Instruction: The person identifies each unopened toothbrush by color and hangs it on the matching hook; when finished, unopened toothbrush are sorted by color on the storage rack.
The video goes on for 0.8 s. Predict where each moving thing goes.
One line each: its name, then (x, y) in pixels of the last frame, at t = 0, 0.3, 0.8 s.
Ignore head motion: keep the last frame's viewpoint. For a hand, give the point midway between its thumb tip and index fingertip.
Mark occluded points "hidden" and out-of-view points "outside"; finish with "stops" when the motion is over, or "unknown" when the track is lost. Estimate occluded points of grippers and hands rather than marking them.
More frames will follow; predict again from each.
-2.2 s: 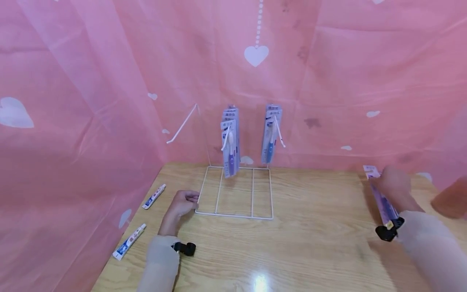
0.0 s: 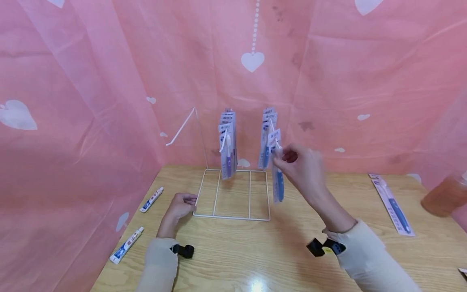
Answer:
packaged blue toothbrush: (277, 166) (270, 156) hidden
right hand: (286, 157) (282, 147) unknown

